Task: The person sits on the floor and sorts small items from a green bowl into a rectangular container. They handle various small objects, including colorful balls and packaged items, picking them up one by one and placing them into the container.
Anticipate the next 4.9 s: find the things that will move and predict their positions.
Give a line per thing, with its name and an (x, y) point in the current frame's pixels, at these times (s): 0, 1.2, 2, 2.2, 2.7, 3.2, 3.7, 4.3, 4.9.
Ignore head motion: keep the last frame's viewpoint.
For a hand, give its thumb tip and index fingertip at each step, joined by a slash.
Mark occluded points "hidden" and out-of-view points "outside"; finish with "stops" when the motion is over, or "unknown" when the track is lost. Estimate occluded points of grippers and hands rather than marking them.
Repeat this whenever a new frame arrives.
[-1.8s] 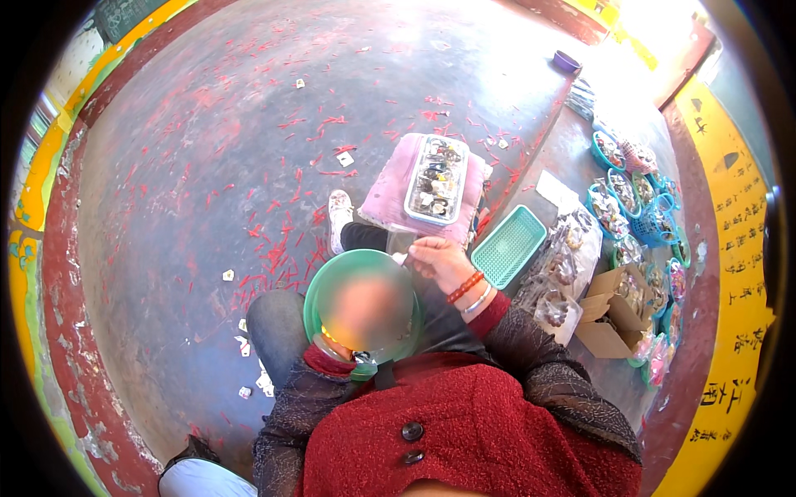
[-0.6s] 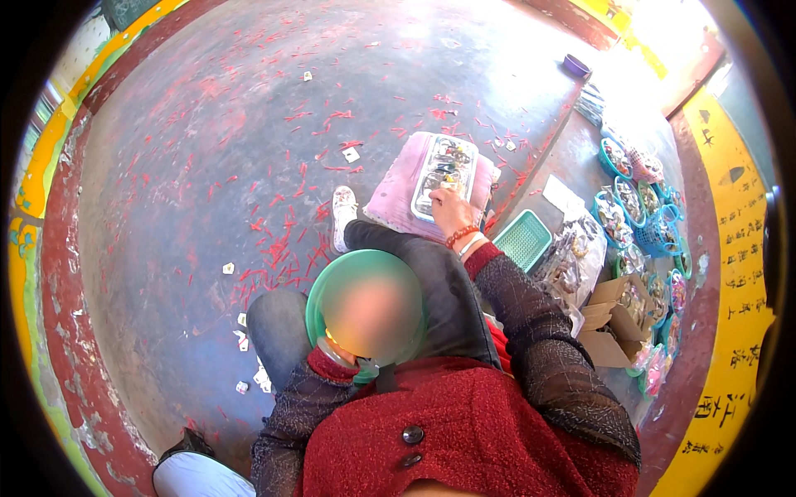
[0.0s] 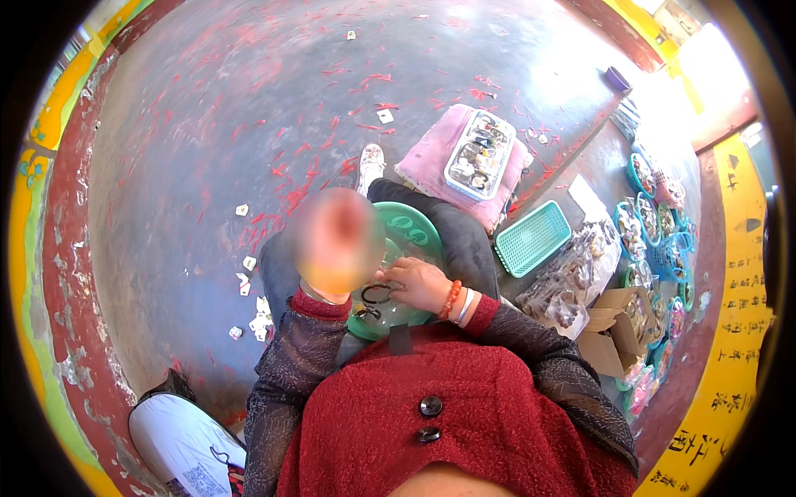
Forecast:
clear packet with small pink charm hair tie: (388, 281) (430, 229) (431, 227) (435, 226) (445, 274) (480, 204) (483, 177) (486, 174) hidden
left hand: (329, 199)/(342, 198) (421, 248)/(424, 247) (421, 248)/(422, 252) (419, 246)/(422, 249) (412, 257)/(427, 244) (409, 239)/(420, 226) (407, 244)/(415, 235) (396, 232)/(402, 219) (382, 220)/(389, 211)
right hand: (395, 293)/(384, 279) (447, 223)/(444, 220) (447, 221)/(441, 217) (439, 234)/(432, 226) (445, 251)/(440, 257) (484, 197)/(481, 201) (487, 168)/(487, 173) (446, 215)/(445, 209) (388, 294)/(376, 269)

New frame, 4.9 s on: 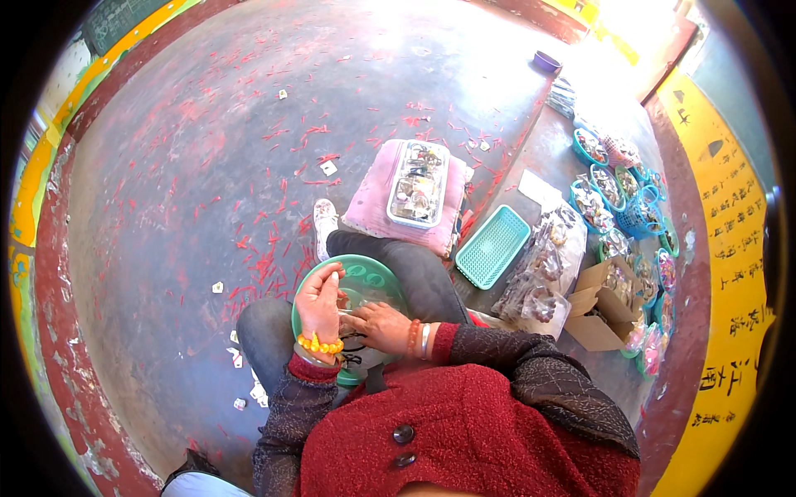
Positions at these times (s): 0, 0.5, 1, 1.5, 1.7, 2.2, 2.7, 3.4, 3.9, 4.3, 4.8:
clear packet with black ring hair tie: (353, 342) (357, 332) (369, 327) (373, 288) (361, 284) (380, 272) (376, 267) (447, 161) (430, 170) stops
left hand: (334, 275)/(338, 264) (337, 277)/(342, 267) (337, 277)/(342, 268) (356, 276)/(367, 276) (346, 272)/(356, 273) (362, 282)/(367, 285) (365, 283)/(367, 283) (366, 287)/(374, 284) (369, 287)/(376, 286) (367, 287)/(376, 284) (266, 253)/(277, 248)
right hand: (362, 338)/(345, 319) (355, 333)/(350, 316) (376, 321)/(369, 315) (385, 282)/(380, 278) (383, 287)/(379, 286) (409, 253)/(407, 253) (390, 274)/(385, 274) (454, 164)/(452, 165) (436, 168)/(438, 172) (445, 163)/(446, 164) (391, 267)/(387, 263)

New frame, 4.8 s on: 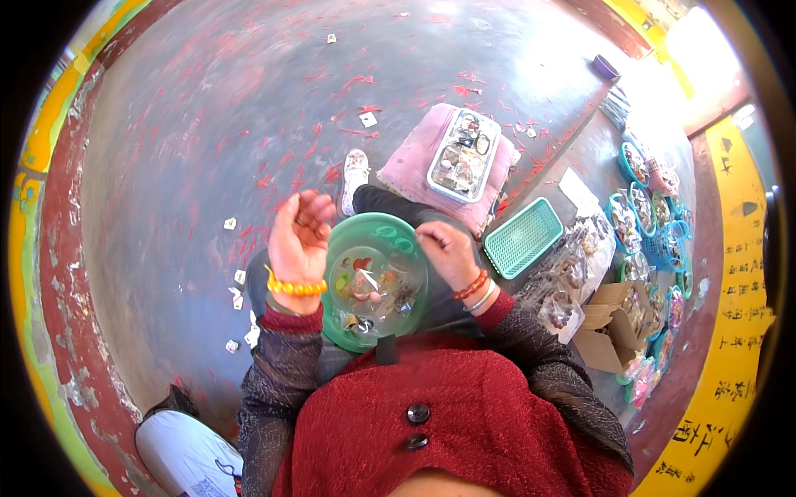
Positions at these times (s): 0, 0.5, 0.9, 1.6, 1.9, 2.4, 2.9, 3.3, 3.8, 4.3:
clear packet with orange bead hair tie: (391, 278) (386, 280) (394, 272) (412, 250) (416, 249) (416, 254) (414, 258) (396, 242) (404, 253) (476, 130)
left hand: (292, 199)/(306, 195) (340, 208)/(356, 209) (363, 220)/(377, 224) (405, 254)/(409, 254) (407, 252)/(411, 253) (411, 256)/(412, 261) (406, 251)/(411, 261) (383, 231)/(393, 239) (399, 243)/(406, 251) (391, 241)/(400, 243)
right hand: (424, 237)/(421, 232) (400, 272)/(395, 267) (420, 264)/(418, 261) (435, 237)/(427, 226) (439, 229)/(430, 230) (424, 232)/(420, 236) (422, 234)/(418, 238) (413, 255)/(413, 254) (418, 254)/(415, 252) (489, 137)/(489, 141)

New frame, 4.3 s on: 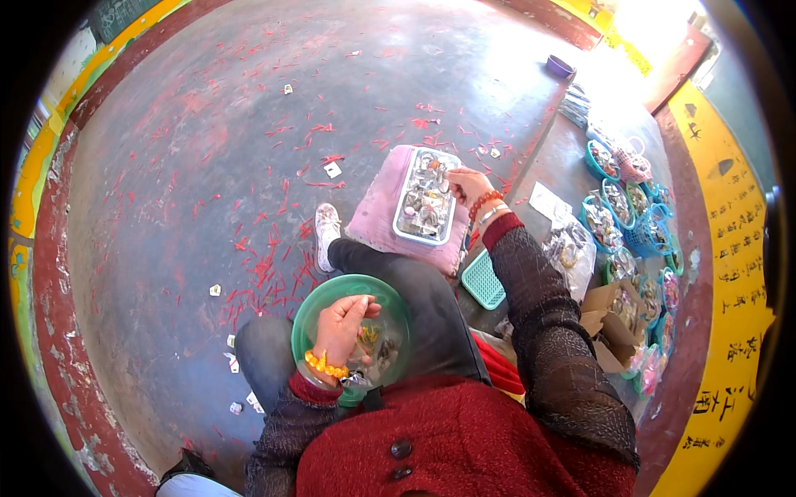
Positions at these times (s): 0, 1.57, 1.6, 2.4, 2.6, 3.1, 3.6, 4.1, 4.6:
clear packet with pink pompom hair tie: hidden hidden hidden hidden hidden (354, 366) (369, 311) (377, 298) (387, 294)
left hand: (364, 300)/(374, 300) (335, 290)/(348, 289) (335, 290)/(349, 289) (320, 284)/(334, 283) (321, 285)/(335, 284) (325, 286)/(338, 286) (360, 294)/(364, 290) (353, 294)/(366, 293) (367, 307)/(377, 309)
right hand: (448, 174)/(449, 178) (360, 347)/(351, 324) (361, 347)/(353, 326) (355, 355)/(346, 332) (351, 352)/(348, 332) (364, 388)/(360, 368) (380, 324)/(373, 302) (395, 296)/(391, 298) (409, 280)/(405, 283)

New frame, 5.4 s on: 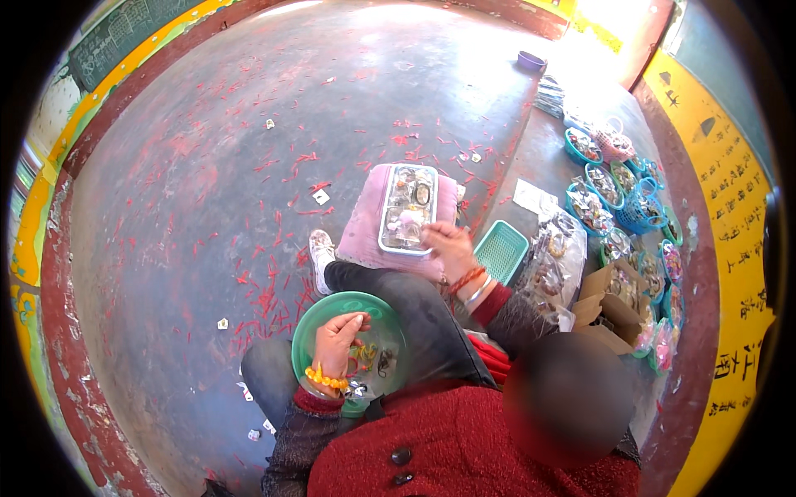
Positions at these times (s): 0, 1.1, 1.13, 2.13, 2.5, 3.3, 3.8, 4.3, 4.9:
clear packet with pink pompom hair tie: (408, 227) (409, 176) (409, 176) hidden hidden hidden hidden hidden hidden
left hand: (358, 319)/(366, 315) (370, 325)/(378, 324) stops
right hand: (427, 233)/(423, 230) (410, 172)/(416, 160) (407, 174)/(413, 162) (397, 194)/(405, 176) (396, 195)/(404, 180) (386, 201)/(396, 182) (391, 213)/(402, 188) unknown

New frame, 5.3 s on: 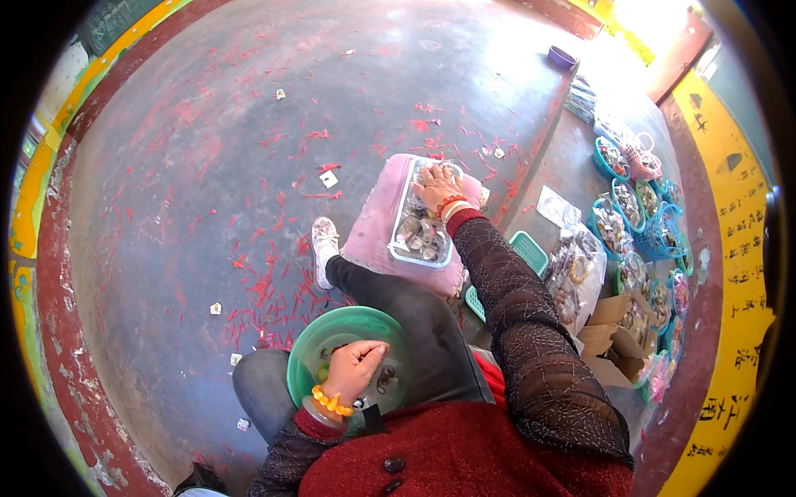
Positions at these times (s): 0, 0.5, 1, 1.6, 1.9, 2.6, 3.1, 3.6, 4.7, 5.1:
left hand: (381, 349)/(387, 347) (382, 348)/(388, 346) (380, 348)/(385, 346) (351, 347)/(375, 337) (347, 346)/(373, 338) (376, 357)/(392, 342) (376, 350)/(389, 342) (290, 335)/(297, 323) (327, 345)/(323, 329) (372, 352)/(375, 339)
right hand: (415, 187)/(425, 169) (420, 185)/(427, 173) (413, 181)/(423, 166) (402, 236)/(408, 204) (404, 237)/(411, 205) (403, 239)/(409, 209) (419, 208)/(423, 186) (426, 311)/(420, 302) (402, 381)/(392, 372) (375, 370)/(380, 361)

